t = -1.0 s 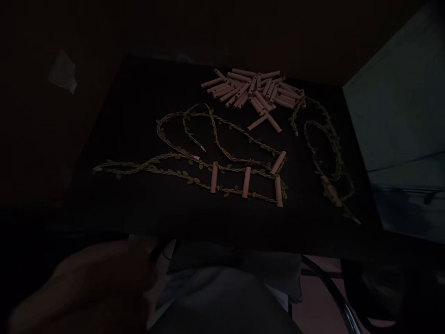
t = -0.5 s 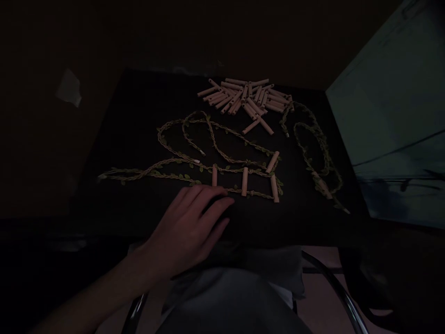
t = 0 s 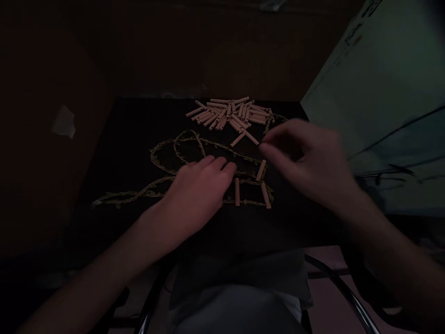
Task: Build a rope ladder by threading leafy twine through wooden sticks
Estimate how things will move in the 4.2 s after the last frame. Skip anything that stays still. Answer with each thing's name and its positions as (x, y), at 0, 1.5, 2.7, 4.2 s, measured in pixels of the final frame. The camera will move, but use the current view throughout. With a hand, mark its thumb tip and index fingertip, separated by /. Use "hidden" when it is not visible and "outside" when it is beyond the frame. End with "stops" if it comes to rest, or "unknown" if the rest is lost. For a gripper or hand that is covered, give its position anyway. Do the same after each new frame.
leafy twine: (202, 148) (215, 145) stops
left hand: (222, 181)/(227, 176) (239, 174)/(240, 175) (245, 179)/(241, 173) (244, 180)/(239, 176)
right hand: (261, 151)/(263, 144) (256, 166)/(256, 158) (261, 183)/(255, 176) (262, 180)/(256, 175)

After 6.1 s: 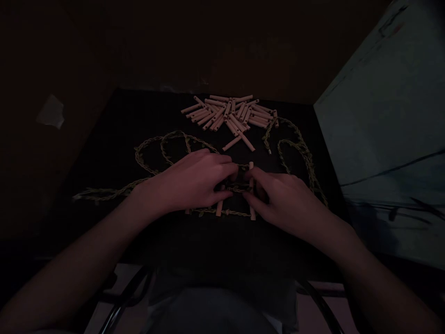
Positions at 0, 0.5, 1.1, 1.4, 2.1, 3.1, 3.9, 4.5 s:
left hand: (231, 192)/(228, 183) (216, 183)/(218, 182) (216, 182)/(212, 186) (215, 185)/(210, 186) (219, 181)/(218, 182) (219, 181)/(217, 184) (222, 179)/(216, 185) (218, 180)/(215, 184)
right hand: (249, 192)/(246, 182) (245, 183)/(240, 183) (242, 186)/(240, 186) (243, 186)/(242, 187) stops

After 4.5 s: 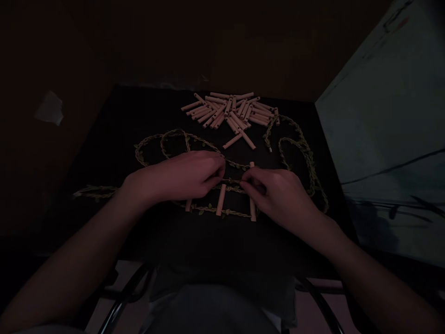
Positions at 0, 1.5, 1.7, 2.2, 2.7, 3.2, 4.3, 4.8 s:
three-rung rope ladder: (221, 199) (221, 198) (221, 192) (221, 187) stops
left hand: (218, 178)/(216, 182) (229, 186)/(220, 178) (228, 178)/(223, 170) (218, 171)/(222, 170) (221, 167)/(216, 171) (225, 164)/(225, 164) (218, 165)/(215, 169) (223, 166)/(221, 170)
right hand: (245, 183)/(245, 186) (242, 184)/(244, 181) (242, 181)/(245, 177) (243, 177)/(244, 175) (246, 177)/(245, 178) (246, 173)/(246, 173) stops

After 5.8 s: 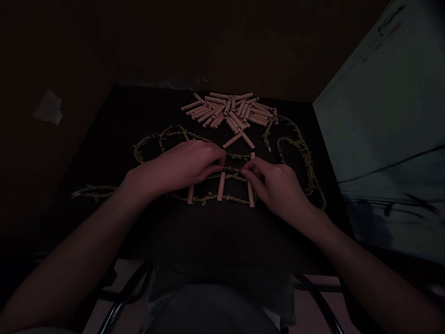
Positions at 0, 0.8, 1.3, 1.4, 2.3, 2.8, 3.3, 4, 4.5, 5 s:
leafy twine: (203, 138) (203, 138) (203, 138) (203, 137) (181, 139) (180, 138) (178, 137) (179, 136) stops
left hand: (220, 166)/(218, 172) (217, 167)/(217, 172) (216, 168)/(215, 174) (218, 169)/(216, 174) (227, 154)/(232, 149) (230, 154)/(232, 154) (228, 153)/(229, 154) (228, 152)/(229, 152) (230, 170)/(225, 166) (232, 180)/(228, 173)
right hand: (244, 172)/(244, 172) (244, 172)/(245, 173) (244, 173)/(244, 173) (244, 173)/(244, 173) (254, 161)/(249, 149) (252, 159)/(248, 150) (247, 155)/(247, 151) (246, 158)/(246, 152) (242, 184)/(244, 171) (243, 181)/(244, 174)

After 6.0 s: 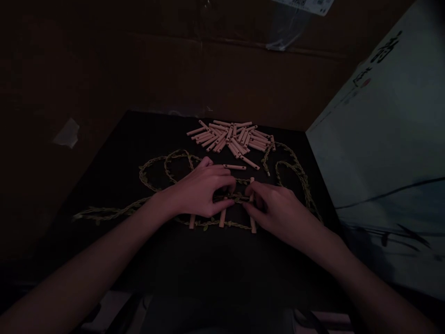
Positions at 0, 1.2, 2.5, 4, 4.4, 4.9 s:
left hand: (235, 203)/(229, 196) (234, 196)/(231, 197) (238, 204)/(233, 197) (230, 181)/(233, 174) (232, 180)/(232, 179) (233, 179)/(233, 178)
right hand: (247, 204)/(248, 201) (247, 202)/(247, 199) (250, 207)/(247, 197) (252, 205)/(250, 200) (252, 206)/(249, 200) (244, 188)/(242, 176)

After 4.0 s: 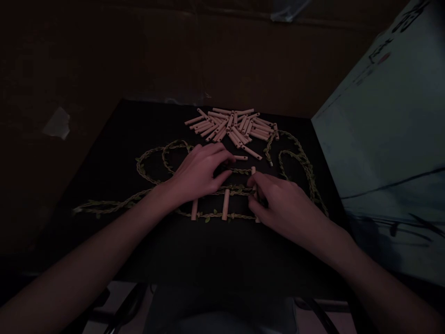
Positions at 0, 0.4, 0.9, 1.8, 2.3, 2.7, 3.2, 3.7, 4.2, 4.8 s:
leafy twine: (182, 153) (183, 153) (182, 153) (182, 153) (181, 153) (182, 153) (181, 153) (230, 161) (211, 156) (199, 160)
left hand: (230, 171)/(234, 164) (232, 170)/(232, 170) (233, 170)/(233, 169) (233, 169)/(232, 170) (235, 169)/(229, 170) (232, 170)/(230, 170) (231, 171)/(229, 170) (228, 156)/(223, 154) (213, 128)/(205, 134) (196, 135)/(185, 149)
right hand: (254, 196)/(251, 191) (254, 196)/(251, 191) (245, 178)/(243, 166) (238, 172)/(236, 172) (239, 172)/(237, 172) (238, 172)/(237, 172) (238, 172)/(236, 171) (242, 168)/(241, 169) (243, 169)/(241, 172) (244, 172)/(241, 172)

